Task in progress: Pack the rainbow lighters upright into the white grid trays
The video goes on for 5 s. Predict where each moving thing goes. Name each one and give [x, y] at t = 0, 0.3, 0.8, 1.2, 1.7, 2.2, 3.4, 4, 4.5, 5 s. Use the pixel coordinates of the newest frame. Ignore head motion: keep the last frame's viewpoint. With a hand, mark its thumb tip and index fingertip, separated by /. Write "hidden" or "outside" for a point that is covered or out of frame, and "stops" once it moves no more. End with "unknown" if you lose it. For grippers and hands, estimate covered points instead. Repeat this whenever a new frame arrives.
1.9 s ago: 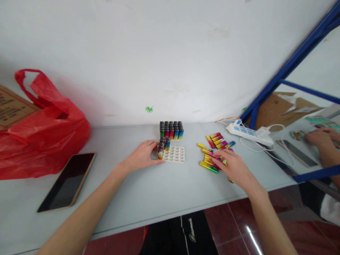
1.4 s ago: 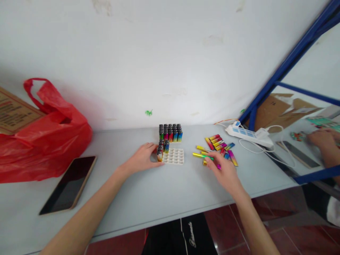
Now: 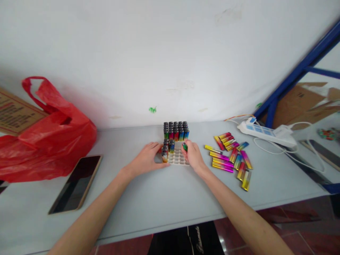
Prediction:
green and gold lighter: [185, 147] [184, 148] [178, 143] [175, 150] [171, 149] stops
silver and gold lighter: [212, 149] [212, 149] [212, 149] [212, 149] [212, 149] [211, 149] [183, 141] [184, 148] [184, 148] [177, 153]
right hand: [184, 136]/[186, 154] [183, 140]/[186, 156] [179, 140]/[176, 148] [173, 146]/[174, 149] [170, 151]/[179, 159] [212, 149]/[210, 147] [181, 137]/[180, 147] [182, 139]/[186, 156] [183, 139]/[185, 155] [174, 148]/[175, 149]

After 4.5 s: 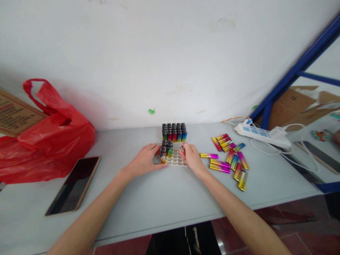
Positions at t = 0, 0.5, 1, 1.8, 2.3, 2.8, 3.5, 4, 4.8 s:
silver and gold lighter: [182, 149] [174, 154] [168, 155] stops
magenta and gold lighter: [209, 156] [209, 156] [209, 156] [207, 154] [189, 137] [181, 149] [183, 150] [181, 151] [169, 158]
right hand: [181, 140]/[183, 156] [172, 149]/[174, 150] [165, 155]/[171, 158] [211, 155]/[210, 153] [190, 125]/[188, 130] [175, 145]/[184, 156] [175, 148]/[182, 156] [173, 152]/[178, 156] [172, 160]/[179, 163]

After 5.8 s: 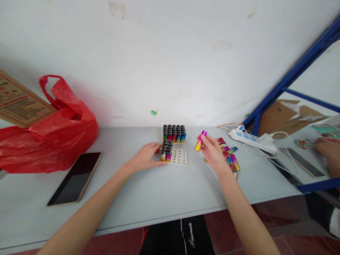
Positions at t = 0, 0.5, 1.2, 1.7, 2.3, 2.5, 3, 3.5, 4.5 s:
magenta and gold lighter: [201, 141] [180, 143] [187, 144] [186, 144] [179, 143] [179, 144] [176, 145] stops
magenta and gold lighter: [214, 162] [214, 162] [214, 162] [214, 162] [214, 162] [214, 162] [214, 162] [214, 162] [206, 158]
silver and gold lighter: [234, 179] [234, 179] [234, 179] [234, 179] [234, 179] [234, 179] [234, 179] [234, 179] [222, 168]
bunch of rainbow lighters: [225, 149] [225, 149] [225, 149] [225, 149] [225, 149] [225, 149] [225, 149] [225, 149] [216, 143]
right hand: [201, 135]/[198, 138] [177, 139]/[176, 145] [183, 138]/[185, 151] [183, 135]/[181, 150] [177, 141]/[177, 140] [178, 142]/[177, 140] [173, 146]/[172, 145] [216, 151]/[213, 150] [207, 145]/[213, 136]

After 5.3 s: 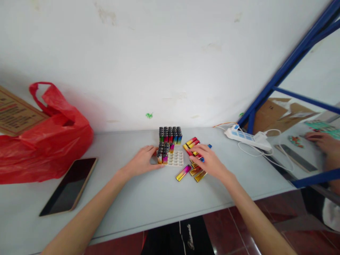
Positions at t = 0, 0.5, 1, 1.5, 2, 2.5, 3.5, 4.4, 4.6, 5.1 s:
magenta and gold lighter: [183, 173] [183, 160] [185, 142] [184, 148] [181, 151] [181, 149] [173, 150] stops
red and gold lighter: [195, 171] [195, 171] [195, 171] [195, 171] [195, 171] [195, 171] [195, 171] [192, 170] [193, 164] [187, 143]
right hand: [190, 157]/[186, 153] [182, 162]/[181, 160] [182, 135]/[184, 142] [181, 137]/[182, 154] [178, 142]/[182, 157] [179, 140]/[178, 155] [175, 152]/[172, 149] [192, 173]/[189, 172] [189, 157]/[196, 157] [185, 136]/[190, 142]

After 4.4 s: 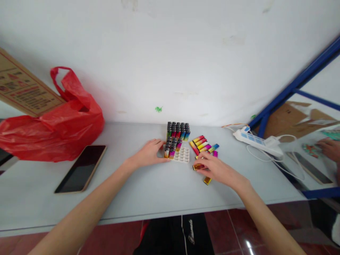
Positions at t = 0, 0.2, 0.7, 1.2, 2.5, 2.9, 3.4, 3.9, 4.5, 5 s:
red and gold lighter: [199, 166] [201, 161] [196, 139] [192, 139] [192, 148] [191, 145] [180, 147] stops
silver and gold lighter: [208, 180] [208, 180] [208, 180] [208, 180] [208, 180] [208, 180] [208, 180] [208, 180] [211, 171] [198, 138]
right hand: [198, 170]/[194, 169] [197, 154]/[203, 155] [194, 132]/[198, 139] [191, 136]/[189, 136] [190, 141]/[192, 154] [191, 137]/[186, 147] [182, 145]/[181, 146] [183, 148]/[186, 153] [212, 173]/[210, 170] [196, 131]/[195, 136]

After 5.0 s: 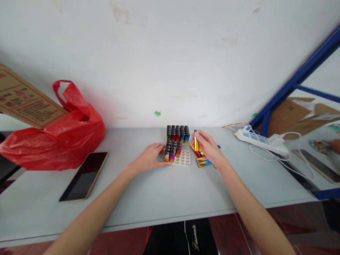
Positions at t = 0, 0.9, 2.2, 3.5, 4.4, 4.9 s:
silver and gold lighter: [196, 141] [191, 148] [185, 155] [178, 155] stops
blue and gold lighter: [218, 147] [218, 147] [218, 147] [217, 148] [224, 145] [191, 142]
right hand: [195, 133]/[195, 139] [184, 147]/[192, 155] [183, 153]/[186, 157] [215, 149]/[213, 146] [228, 139]/[230, 137] [184, 139]/[191, 149]

